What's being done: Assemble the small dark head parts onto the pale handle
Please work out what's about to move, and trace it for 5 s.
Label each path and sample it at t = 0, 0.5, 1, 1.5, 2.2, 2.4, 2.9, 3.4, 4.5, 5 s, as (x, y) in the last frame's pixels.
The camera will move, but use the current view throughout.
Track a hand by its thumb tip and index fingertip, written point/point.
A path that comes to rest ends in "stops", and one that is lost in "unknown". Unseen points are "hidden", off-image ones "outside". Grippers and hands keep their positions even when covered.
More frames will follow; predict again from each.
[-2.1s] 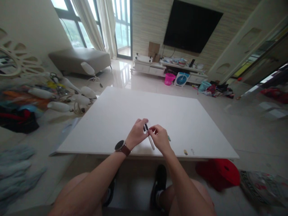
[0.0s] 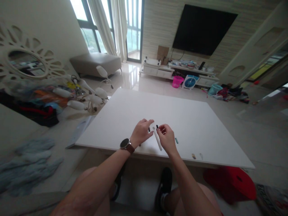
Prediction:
pale toothbrush: (158, 139) (158, 139) (158, 139) (156, 135) (158, 126) (161, 123) (164, 125) (160, 122) (158, 124) (157, 125)
dark razor cartridge with green strip: (157, 127) (159, 128) (156, 129) (152, 125) (150, 126) (152, 125) (154, 125) (150, 122) stops
black razor cartridge: (149, 129) (132, 129) (118, 130) stops
left hand: (151, 131)/(153, 122) (120, 130)/(121, 124) (153, 126)/(154, 130) (151, 123)/(150, 122) (152, 126)/(150, 124) (153, 125)/(151, 124) (156, 128)/(155, 128) (151, 122)/(151, 124) stops
right hand: (158, 129)/(158, 130) (160, 130)/(161, 128) (159, 130)/(158, 132) (159, 135)/(159, 133) (159, 129)/(158, 130) (158, 124)/(157, 128) (155, 126)/(156, 128) (162, 122)/(159, 126) (159, 124)/(157, 128) (159, 124)/(157, 128)

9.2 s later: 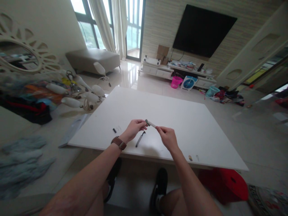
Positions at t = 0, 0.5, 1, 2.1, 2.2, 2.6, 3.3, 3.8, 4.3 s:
pale toothbrush: (155, 126) (159, 125) (153, 128) (154, 127) (155, 126) (154, 127) (154, 128) (168, 122) (161, 124)
dark razor cartridge with green strip: (148, 123) (147, 122) (146, 122) (147, 122) (147, 123) (149, 125) (149, 125) (149, 125) (152, 127)
left hand: (147, 123)/(147, 125) (147, 123)/(147, 125) (147, 123)/(147, 124) (147, 123)/(147, 125) (147, 124)/(147, 125) (148, 126)/(149, 127) (148, 127)/(149, 128) (149, 127)/(149, 127) (151, 128)/(153, 128)
right hand: (157, 126)/(155, 130) (158, 126)/(156, 129) (157, 127)/(155, 129) (156, 127)/(155, 129) (157, 126)/(155, 128) (157, 126)/(155, 129) (156, 126)/(154, 131) (168, 121)/(163, 123) (155, 126)/(154, 128)

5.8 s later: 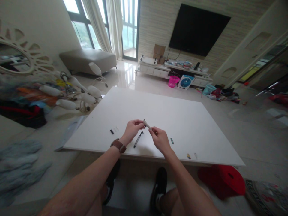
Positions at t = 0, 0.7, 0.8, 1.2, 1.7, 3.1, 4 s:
dark razor cartridge with green strip: (145, 122) (144, 121) (144, 121) (146, 122) (140, 117) stops
left hand: (146, 124)/(146, 124) (145, 121)/(144, 121) (145, 122)/(144, 121) (148, 123)/(147, 123) (141, 118)/(140, 118) stops
right hand: (150, 130)/(149, 132) (150, 129)/(147, 131) (150, 129)/(147, 131) (150, 128)/(146, 128) (151, 128)/(148, 129) (153, 126)/(150, 125) (153, 127)/(150, 128)

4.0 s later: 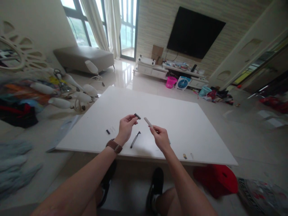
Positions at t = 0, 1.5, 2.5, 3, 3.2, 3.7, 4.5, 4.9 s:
dark razor cartridge with green strip: (137, 116) (135, 115) (138, 118) (142, 122) (136, 115) (142, 120) (149, 130) (148, 129)
left hand: (138, 117)/(137, 116) (137, 117)/(135, 116) (140, 120)/(139, 119) (143, 122)/(143, 122) (139, 118)/(137, 117) (142, 121)/(142, 121) (148, 131)/(151, 130) (148, 128)/(149, 129)
right hand: (150, 127)/(147, 128) (148, 128)/(147, 133) (148, 128)/(146, 132) (147, 128)/(146, 133) (149, 128)/(148, 134) (152, 125)/(150, 127) (149, 128)/(151, 125) (148, 128)/(150, 124)

